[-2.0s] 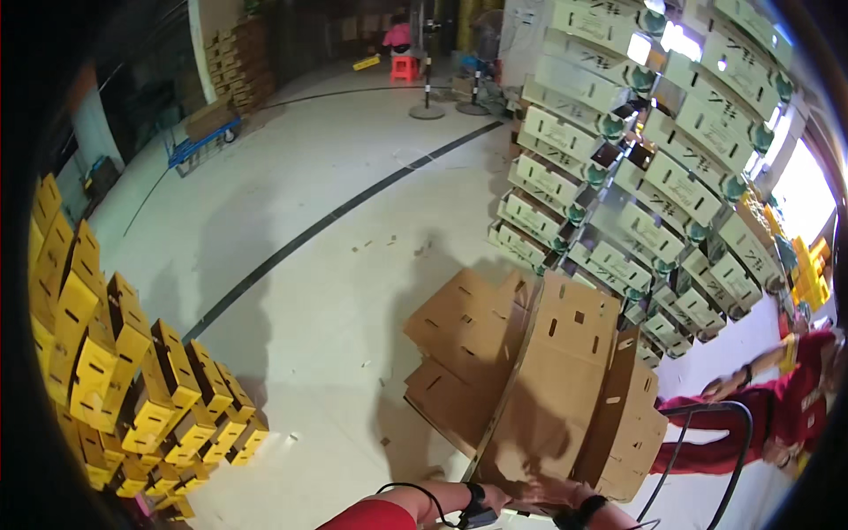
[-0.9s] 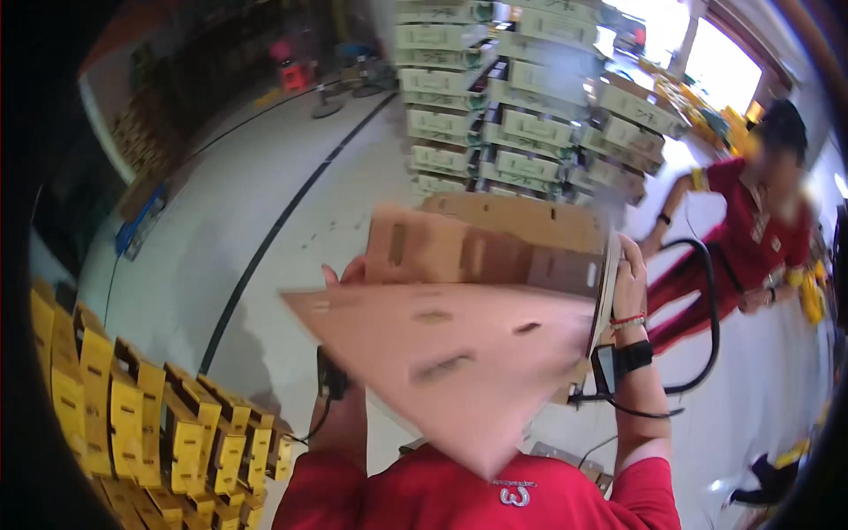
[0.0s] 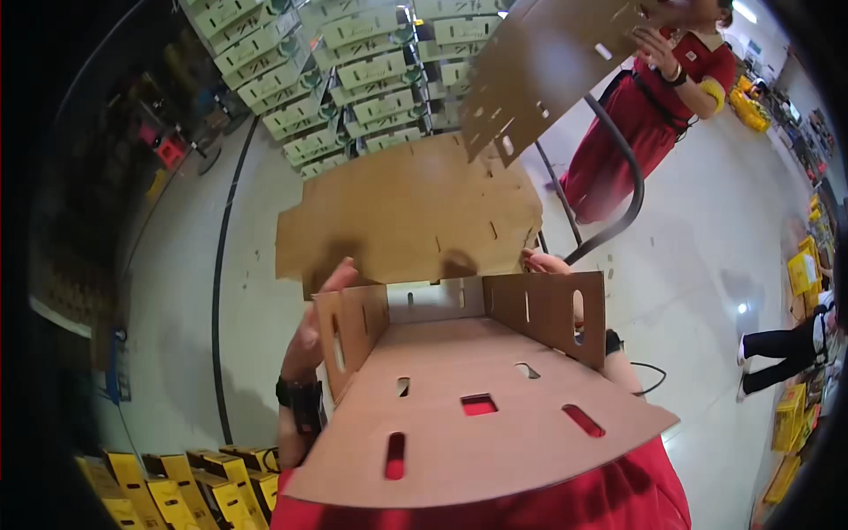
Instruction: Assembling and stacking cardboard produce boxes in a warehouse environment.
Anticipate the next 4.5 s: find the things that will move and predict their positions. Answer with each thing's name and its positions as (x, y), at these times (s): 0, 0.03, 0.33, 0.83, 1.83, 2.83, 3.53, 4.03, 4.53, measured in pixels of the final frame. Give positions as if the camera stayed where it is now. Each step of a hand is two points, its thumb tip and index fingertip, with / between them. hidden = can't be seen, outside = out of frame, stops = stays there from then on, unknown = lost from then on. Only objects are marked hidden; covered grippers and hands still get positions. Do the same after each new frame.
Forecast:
cardboard produce box: (457, 355) (461, 357) (458, 362) (405, 176) (424, 280) (377, 216) (393, 212) (403, 233) (401, 234)
left hand: (328, 300)/(326, 263) (344, 316)/(343, 278) (363, 325)/(359, 312) (244, 153)/(262, 152) (323, 345)/(336, 316) (333, 228)/(327, 227) (414, 280)/(402, 243) (373, 304)/(387, 292) (368, 317)/(386, 298)
right hand: (548, 269)/(530, 262) (555, 273)/(535, 266) (542, 277)/(532, 273) (483, 115)/(477, 121) (502, 303)/(493, 282) (429, 242)/(439, 241) (413, 284)/(407, 257) (431, 305)/(423, 296) (411, 299)/(412, 300)

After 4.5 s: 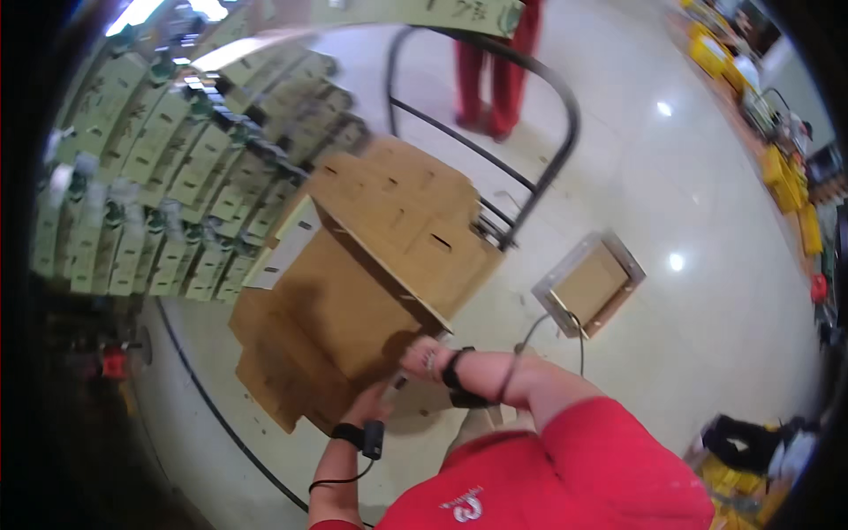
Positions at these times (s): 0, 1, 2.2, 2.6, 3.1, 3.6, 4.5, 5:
cardboard produce box: (347, 302) (383, 328) (613, 261) (595, 286) stops
cardboard produce box: (391, 232) (391, 232) (391, 232) (355, 279) (348, 285) (334, 294) (139, 142) (406, 386)
left hand: (391, 410)/(389, 379) (439, 395)/(442, 379) (541, 364)/(531, 350) (413, 373)/(399, 367) (395, 359)/(376, 345) (455, 319)/(425, 293) unknown
right hand: (412, 361)/(413, 361) (444, 368)/(456, 325) (617, 297)/(627, 290) (490, 280)/(489, 262) (458, 238)/(465, 219) (445, 248)/(447, 231) outside (397, 216)/(412, 281)

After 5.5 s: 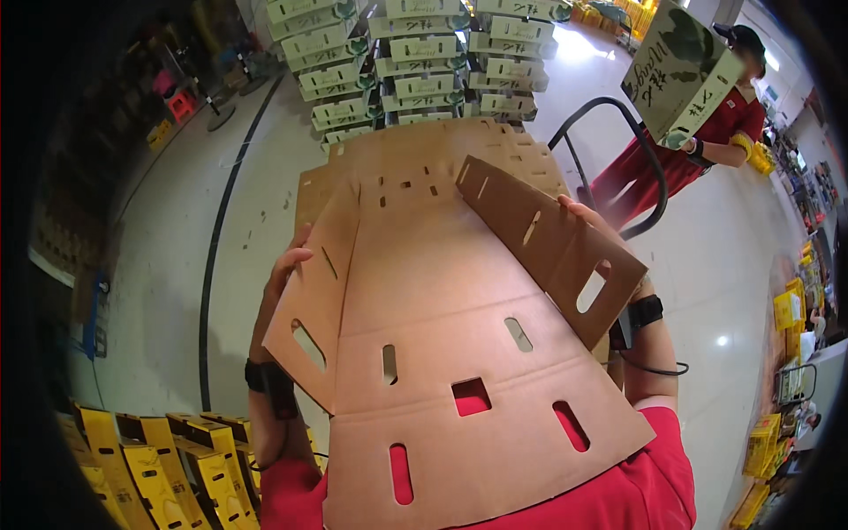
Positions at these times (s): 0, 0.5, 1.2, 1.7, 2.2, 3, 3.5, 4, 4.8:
cardboard produce box: (437, 285) (436, 277) (420, 186) (418, 177) (420, 182) (332, 183) (438, 226) (434, 219) (463, 221)
left hand: (316, 283)/(315, 261) (380, 337)/(360, 300) (371, 257)/(371, 271) (410, 263)/(407, 242) (415, 285)/(417, 283) (282, 195)/(294, 184) (315, 212)/(334, 198) (303, 209)/(314, 213) (403, 180)/(390, 174)
right hand: (589, 223)/(570, 213) (538, 299)/(541, 277) (494, 233)/(499, 253) (465, 254)/(456, 238) (446, 263)/(442, 249) (456, 126)/(448, 124) (527, 182)/(508, 168) (512, 157)/(492, 147) (561, 164)/(569, 164)

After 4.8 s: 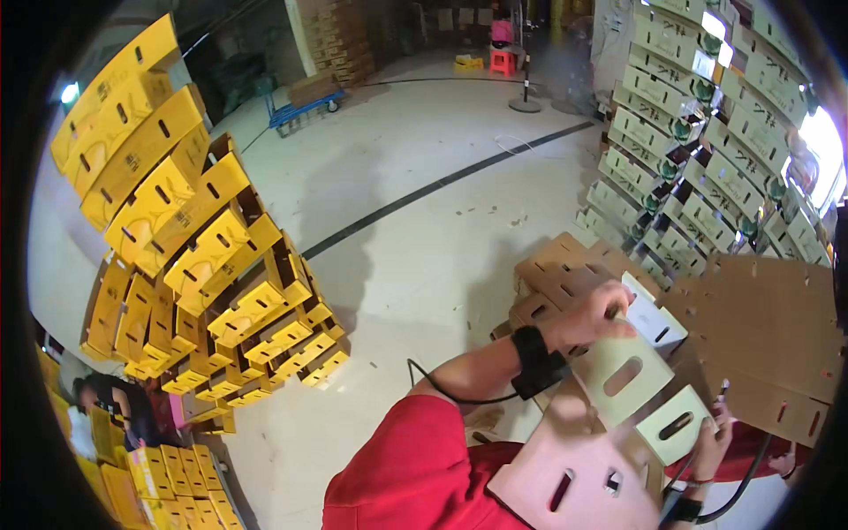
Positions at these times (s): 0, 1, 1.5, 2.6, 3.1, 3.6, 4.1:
cardboard produce box: (616, 391) (632, 330) (630, 330) (622, 369) (631, 409) outside outside
left hand: (621, 331)/(619, 316) (565, 341)/(554, 350) (560, 366)/(574, 351) (541, 404)/(558, 407) (538, 451)/(552, 445) (534, 461)/(543, 457) (535, 465)/(539, 457)
right hand: (705, 424)/(709, 429) (626, 420)/(623, 428) (587, 414)/(598, 392) (559, 396)/(560, 400) (546, 470)/(547, 461) outside (513, 529)/outside

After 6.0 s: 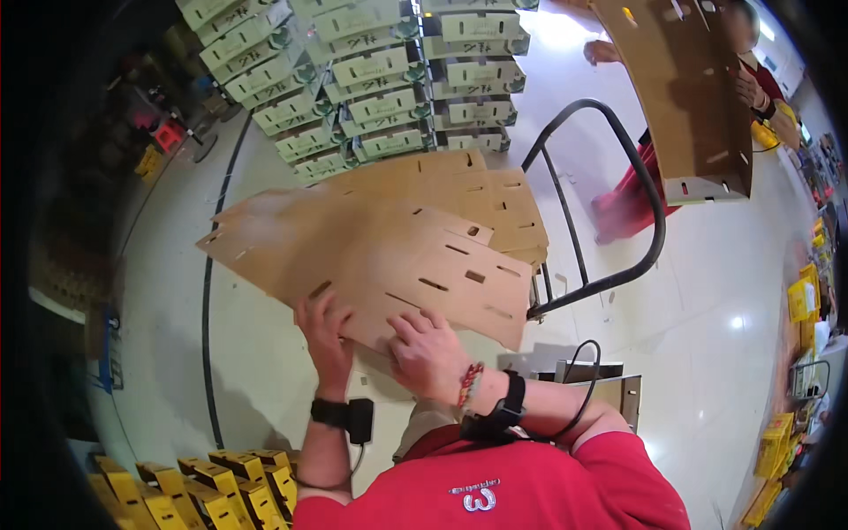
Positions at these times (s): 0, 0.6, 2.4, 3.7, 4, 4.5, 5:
cardboard produce box: (371, 258) (358, 330) (408, 257) (411, 252) (417, 244) (416, 246) (423, 254)
left hand: (339, 325)/(328, 307) (184, 389)/(190, 371) (217, 249)/(226, 232) (353, 344)/(356, 336) (367, 317)/(356, 322) (387, 337)/(395, 314) (390, 354)/(406, 336)
right hand: (404, 366)/(396, 338) (497, 299)/(484, 301) (557, 192)/(548, 185) (480, 329)/(488, 331) (465, 306)/(479, 291) (451, 331)/(436, 314) (456, 347)/(437, 336)

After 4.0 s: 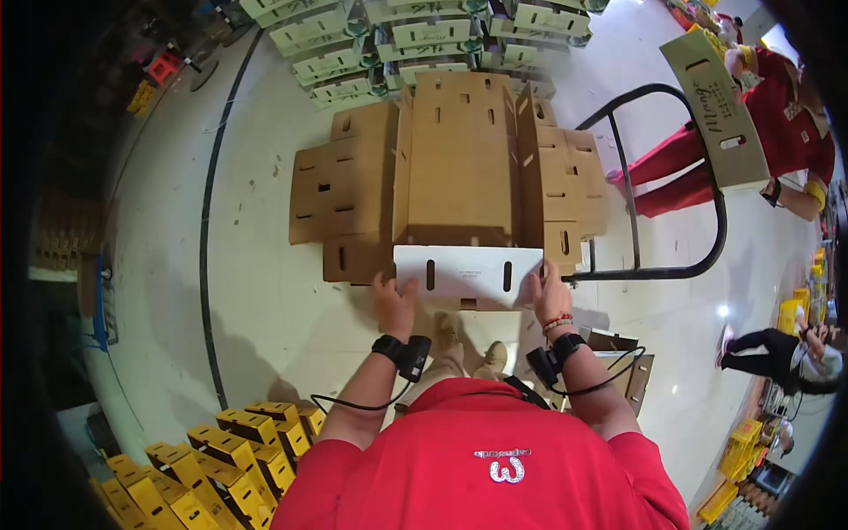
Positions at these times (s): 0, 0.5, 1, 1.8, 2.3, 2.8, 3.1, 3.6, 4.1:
cardboard produce box: (464, 192) (462, 193) (467, 199) (466, 195) (392, 164) (529, 349) (564, 375) (580, 382) (542, 346)
left hand: (415, 280)/(398, 282) (436, 302)/(449, 278) (436, 321)/(452, 299) (485, 339)/(496, 316) (324, 245)/(342, 238) (308, 256)/(360, 230) (445, 335)/(451, 302) (485, 437)/(484, 399) (466, 518)/(454, 476)
right hand: (529, 277)/(544, 261) (506, 300)/(492, 280) (508, 317)/(486, 301) (418, 236)/(432, 201) (475, 158)/(454, 150) (667, 280)/(639, 216) (665, 348)/(667, 328) (644, 425)/(650, 408) (633, 411)/(632, 396)

